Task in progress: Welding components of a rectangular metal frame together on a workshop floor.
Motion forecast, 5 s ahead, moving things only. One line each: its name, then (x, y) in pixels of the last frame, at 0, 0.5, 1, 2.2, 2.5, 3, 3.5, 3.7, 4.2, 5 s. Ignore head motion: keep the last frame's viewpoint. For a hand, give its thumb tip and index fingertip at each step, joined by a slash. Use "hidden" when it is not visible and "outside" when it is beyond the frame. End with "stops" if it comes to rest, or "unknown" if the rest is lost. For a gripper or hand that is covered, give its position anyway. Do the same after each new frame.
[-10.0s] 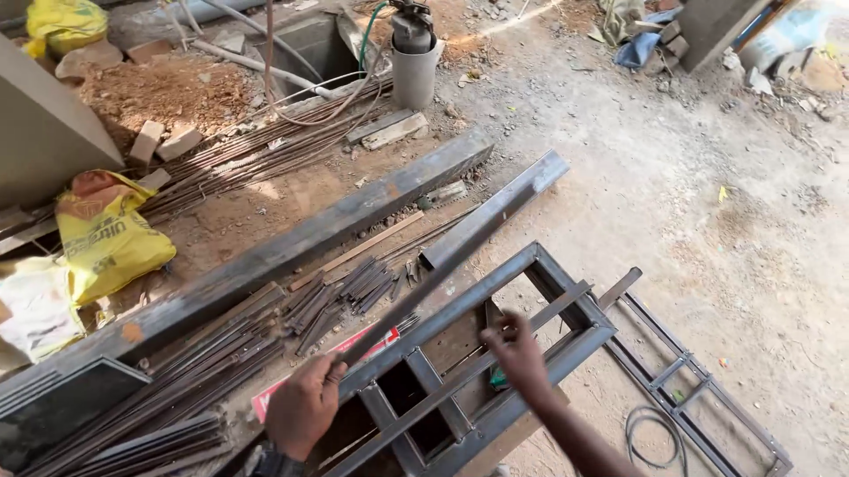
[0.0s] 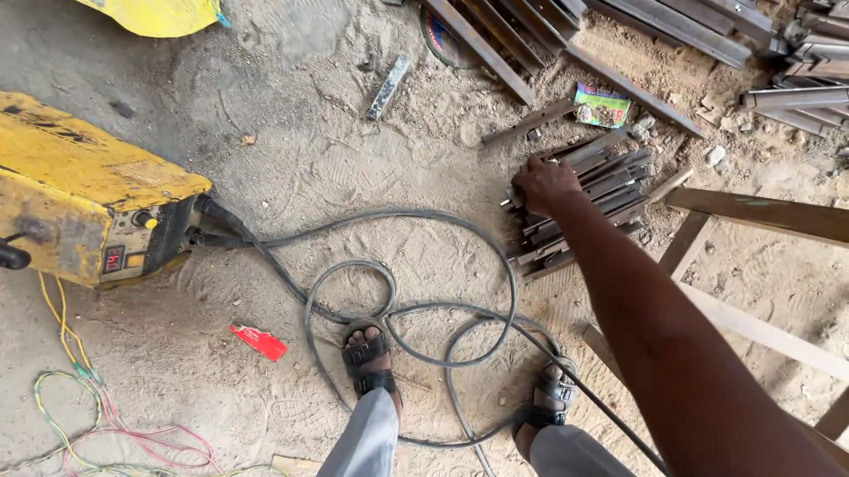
short angle iron piece: hidden hidden (493, 215) outside hidden hidden hidden outside outside outside
right hand: (526, 202)/(511, 174) (520, 203)/(511, 180) (486, 225)/(479, 193) outside unknown

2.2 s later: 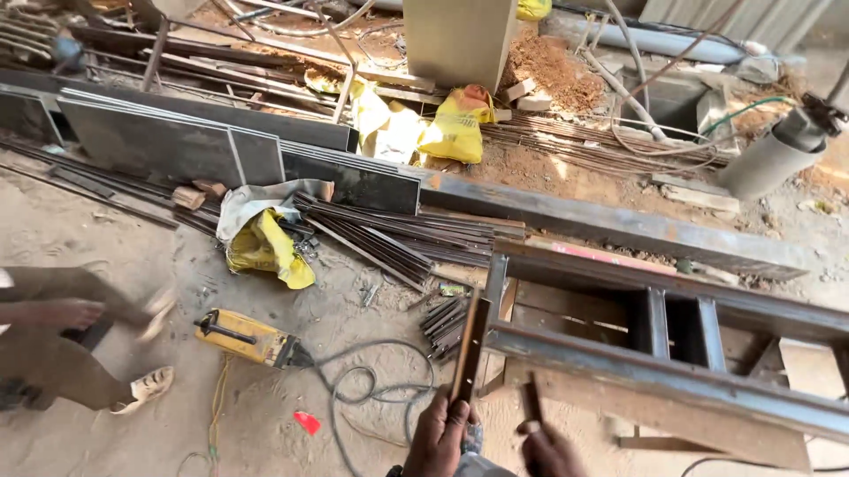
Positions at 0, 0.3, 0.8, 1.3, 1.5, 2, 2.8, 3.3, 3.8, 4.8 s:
short angle iron piece: (467, 351) (507, 407) (550, 446) (511, 408) (467, 393) (418, 321) (479, 289) (478, 288) (470, 290) (468, 289)
short angle iron piece: (533, 411) (682, 377) (639, 412) (697, 409) (696, 405) (652, 244) (686, 271) (718, 289) (676, 313) (585, 364)
left hand: (463, 402)/(470, 402) (486, 450)/(498, 456) outside (522, 460)/(533, 451) (502, 429)/(494, 397) (439, 349)/(438, 350) (467, 310)/(463, 303) (470, 310)/(464, 304) (464, 309)/(457, 308) (458, 313)/(454, 315)
right hand: (527, 425)/(520, 431) (656, 382)/(638, 384) (636, 410)/(638, 420) (678, 414)/(670, 416) (693, 409)/(679, 406) (649, 244)/(644, 253) (673, 265)/(670, 274) (717, 283)/(704, 289) unknown

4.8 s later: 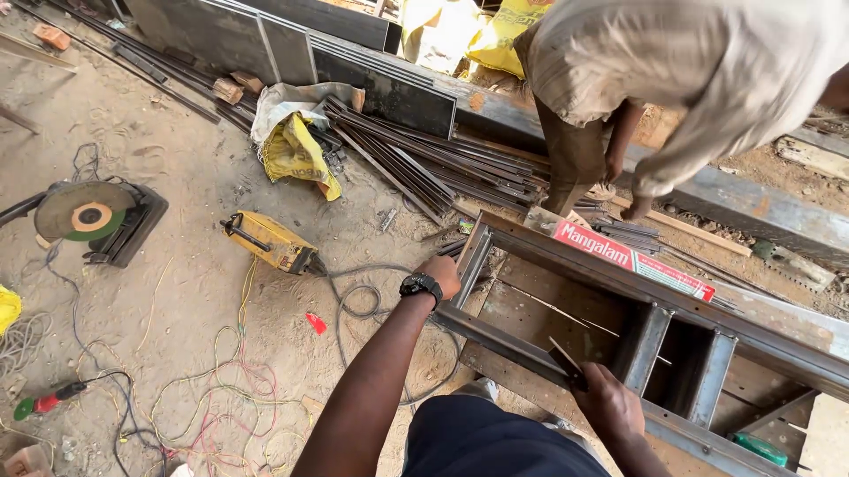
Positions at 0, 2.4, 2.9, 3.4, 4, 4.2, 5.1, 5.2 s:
short angle iron piece: (468, 252) (467, 238) (496, 238) (532, 239) (609, 271) stops
short angle iron piece: (573, 367) outside outside outside outside outside outside outside
short angle iron piece: hidden (804, 180) (804, 180) (804, 180) (781, 306) (771, 319) (765, 362) (765, 367)
left hand: (451, 277)/(448, 277) (463, 223)/(453, 230) unknown
right hand: (569, 380)/(583, 376) outside outside outside outside outside outside outside

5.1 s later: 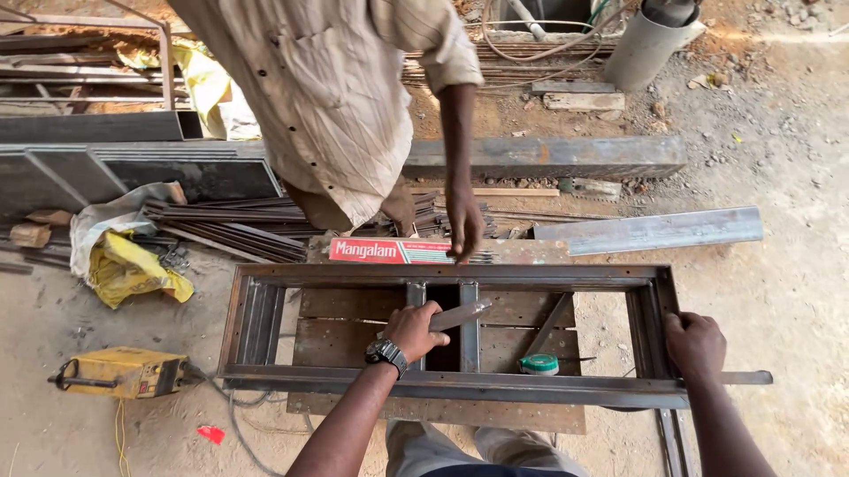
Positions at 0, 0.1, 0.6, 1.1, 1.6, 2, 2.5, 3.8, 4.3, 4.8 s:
short angle iron piece: (440, 322) (444, 325) (452, 327) hidden hidden hidden hidden hidden hidden (411, 326)
left hand: (444, 339)/(440, 314) (446, 347)/(440, 320) (463, 345)/(462, 303) (648, 269)/(661, 265) (654, 271)/(656, 265) (654, 269)/(653, 265) (652, 266)/(659, 261) (655, 264)/(661, 263) (652, 259)/(657, 261) (653, 300)/(640, 250)
right hand: (668, 314)/(679, 318) (669, 315)/(679, 318) (666, 355)/(674, 347) (670, 383)/(677, 381) (671, 385)/(677, 385) (683, 384)/(684, 386) (670, 390)/(669, 387) stops

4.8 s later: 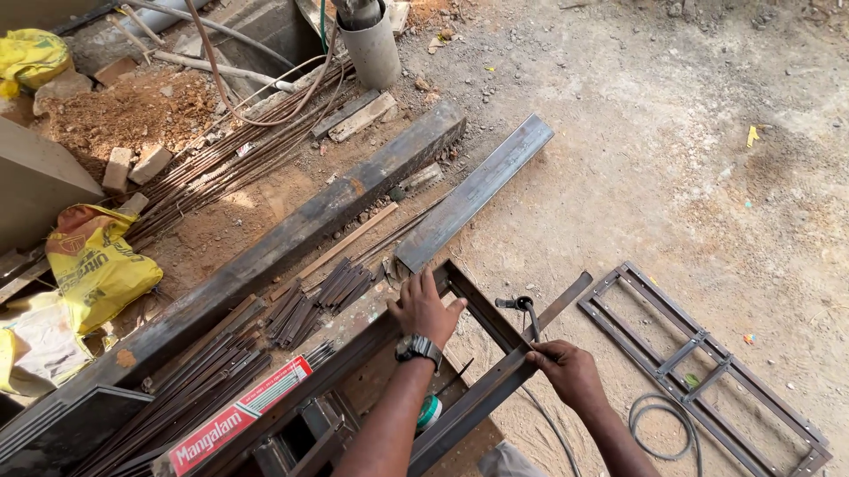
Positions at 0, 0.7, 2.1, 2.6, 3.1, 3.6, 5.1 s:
short angle iron piece: (486, 306) (487, 309) (489, 308) (481, 307) (471, 296) stops
welding electrode holder: (524, 306) (524, 306) (585, 289) (540, 324) (499, 326) stops
left hand: (464, 299)/(428, 264) (478, 312)/(421, 269) (483, 312)/(426, 271) (482, 315)/(424, 274) stops
right hand: (529, 358)/(530, 350) (526, 365)/(528, 354) (567, 327)/(588, 282) (538, 368)/(568, 312) (489, 377)/(527, 309) stops

